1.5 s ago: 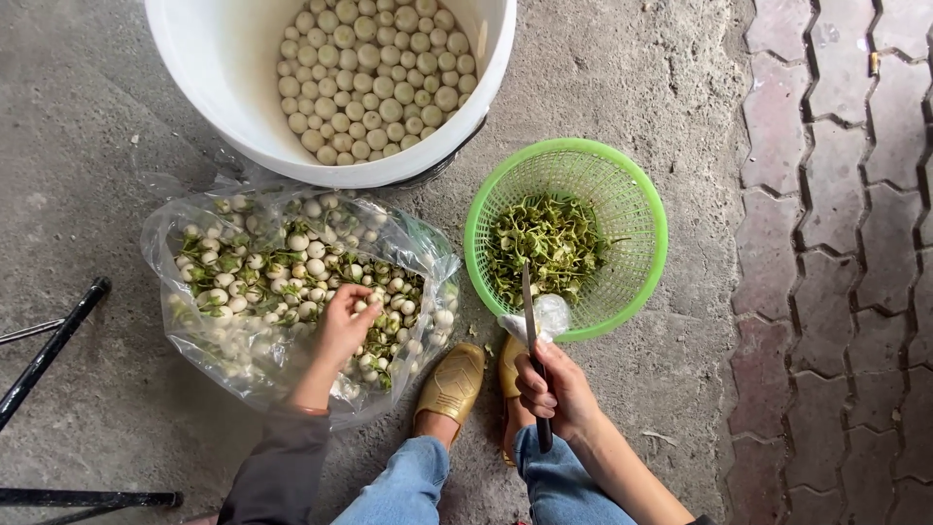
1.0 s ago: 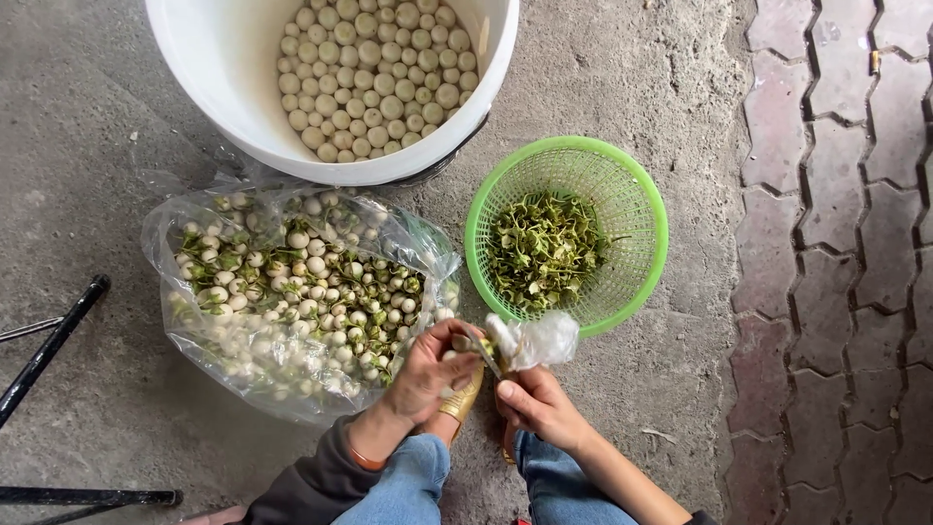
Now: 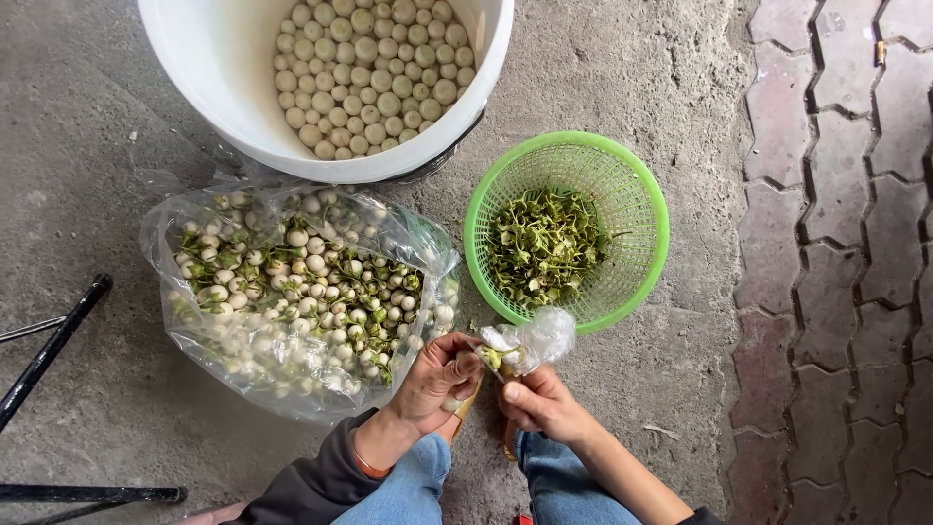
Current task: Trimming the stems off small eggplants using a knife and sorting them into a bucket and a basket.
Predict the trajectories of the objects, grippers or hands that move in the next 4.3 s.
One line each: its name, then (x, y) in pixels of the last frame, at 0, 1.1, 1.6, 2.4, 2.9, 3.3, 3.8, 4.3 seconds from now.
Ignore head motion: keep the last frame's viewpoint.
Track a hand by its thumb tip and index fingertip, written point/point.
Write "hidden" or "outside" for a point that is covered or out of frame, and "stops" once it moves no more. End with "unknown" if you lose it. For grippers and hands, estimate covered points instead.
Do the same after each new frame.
black-handled knife: (504, 379) (530, 346) (515, 369) (522, 378) (509, 380) (556, 346) (504, 388) (515, 366)
handful of small white eggplants: hidden hidden (449, 343) (467, 380) (464, 366) (464, 368) (461, 368) (398, 328)
left hand: (475, 366)/(481, 351) (381, 306)/(371, 298) (464, 334)/(471, 320) (491, 373)/(497, 361) (484, 361)/(480, 344) (474, 346)/(491, 327) (459, 327)/(489, 330) (402, 300)/(411, 293)
right hand: (509, 387)/(499, 382) (530, 330)/(529, 349) (509, 357)/(519, 388) (505, 388)/(504, 349) (513, 386)/(521, 409) (551, 334)/(543, 364) (499, 398)/(504, 414) (513, 371)/(524, 392)

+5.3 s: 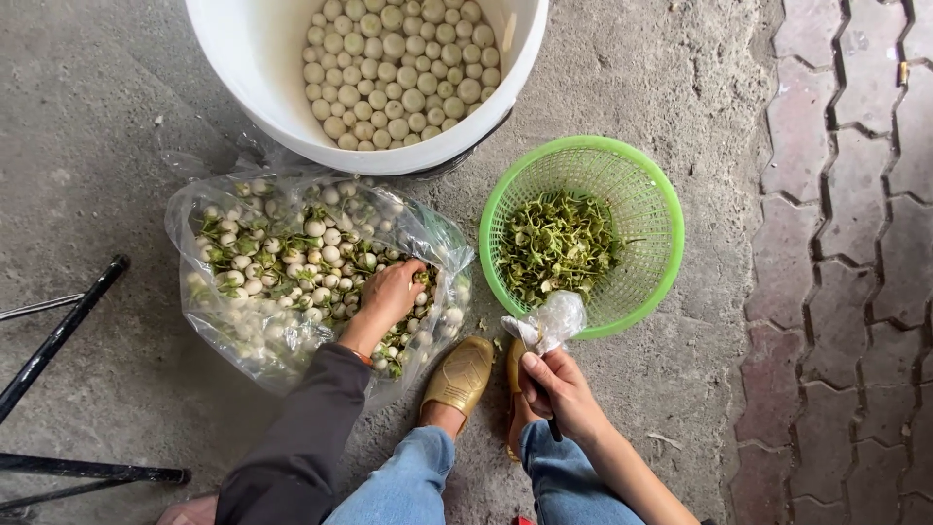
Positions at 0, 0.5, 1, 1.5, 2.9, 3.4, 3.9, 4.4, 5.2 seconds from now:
black-handled knife: (535, 370) (521, 370) (509, 387) (522, 381) (549, 347) (542, 341) (543, 358) (538, 355) (521, 375)
clear plastic bag of eggplants: (318, 277) (318, 277) (318, 277) (318, 277) (318, 277) (336, 279) (345, 279) (335, 271) (335, 271)
handful of small white eggplants: (418, 277) (420, 320) (469, 363) (479, 368) hidden hidden hidden hidden hidden
left hand: (419, 289)/(421, 268) (417, 311)/(433, 292) (488, 372)/(505, 348) (508, 384)/(517, 373) (303, 247)/(228, 214) unknown
right hand: (526, 356)/(531, 390) (517, 370)/(526, 400) (507, 399)/(503, 399) (524, 395)/(510, 372) (547, 333)/(548, 357) (539, 331)/(541, 341) (541, 341)/(539, 348) (537, 344)/(517, 318) (520, 381)/(525, 407)

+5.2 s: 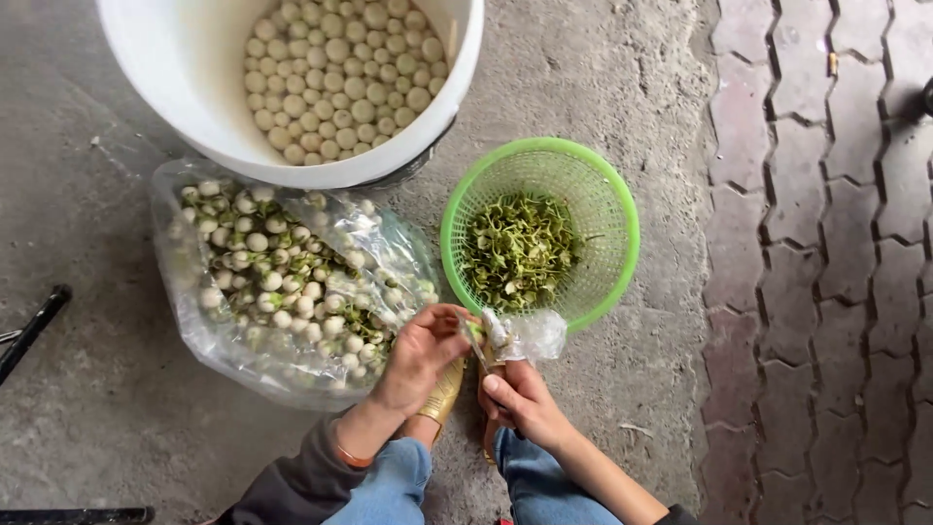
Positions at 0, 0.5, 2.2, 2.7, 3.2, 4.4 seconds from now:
black-handled knife: (487, 370) (495, 374) (531, 337) (529, 356) (526, 378) (556, 361)
handful of small white eggplants: (464, 332) (469, 355) hidden hidden hidden hidden
small white eggplant: hidden hidden (216, 392) (506, 335) (505, 348) (526, 370)
left hand: (462, 340)/(464, 319) (475, 364)/(482, 348) (218, 398)/(218, 384) (506, 351)/(512, 323) (502, 363)/(510, 335) (535, 381)/(535, 380)
right hand: (485, 377)/(493, 402) (494, 380)/(488, 357) (535, 330)/(531, 344) unknown

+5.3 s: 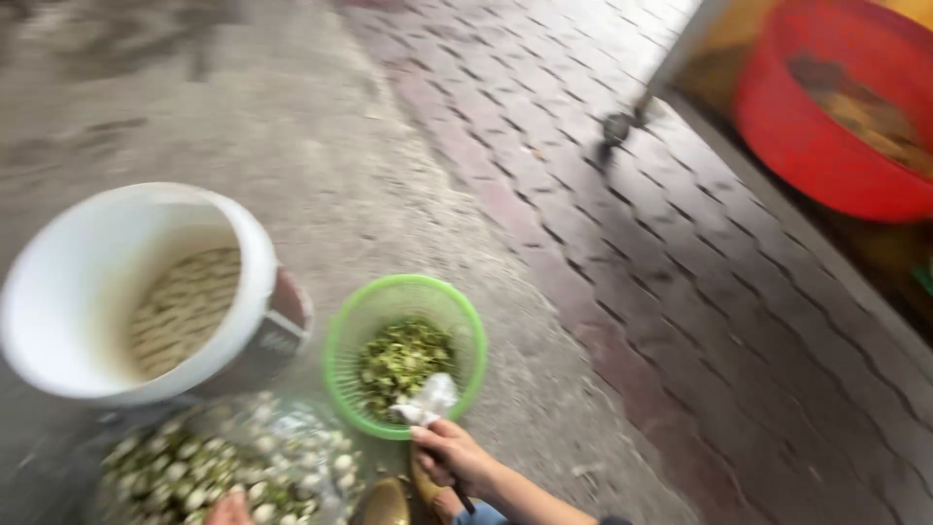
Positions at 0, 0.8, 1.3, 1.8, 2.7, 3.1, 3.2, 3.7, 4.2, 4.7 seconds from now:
black-handled knife: (433, 449) (382, 462) (380, 480) (395, 478) outside (386, 524) (380, 486) (441, 376) outside outside
handful of small white eggplants: hidden (270, 487) (354, 466) (338, 492) outside outside outside outside outside outside
left hand: (249, 492)/(242, 493) (275, 473)/(275, 461) (363, 471)/(362, 448) (357, 486)/(367, 469) outside outside outside outside outside outside/(301, 514)
right hand: (413, 430)/(422, 439) (373, 461)/(393, 475) (377, 485)/(388, 495) (389, 480)/(376, 459) outside (365, 516)/outside (376, 473)/(400, 498) (429, 371)/(459, 380) outside outside

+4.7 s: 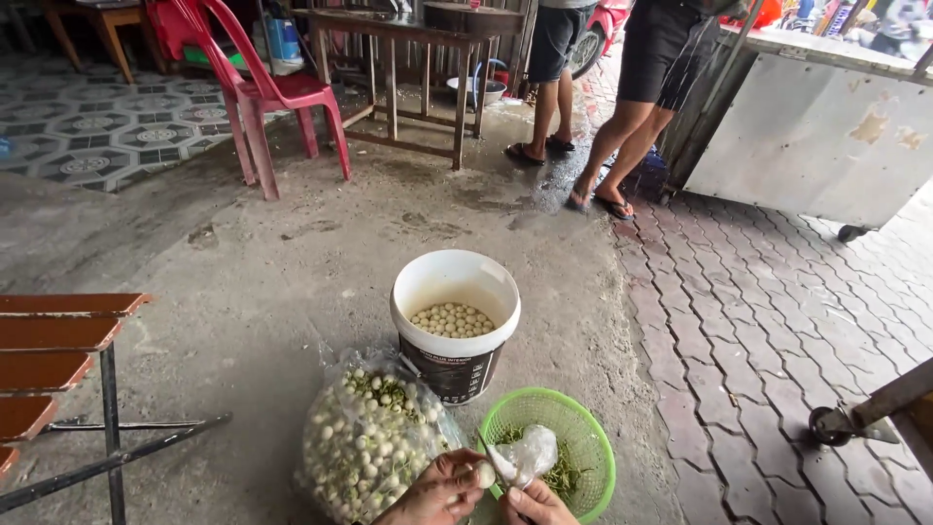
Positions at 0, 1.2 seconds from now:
black-handled knife: (509, 490) (552, 494)
left hand: (476, 478)/(482, 460) (382, 491)/(397, 460)
right hand: (508, 494)/(507, 505) (551, 484)/(550, 499)

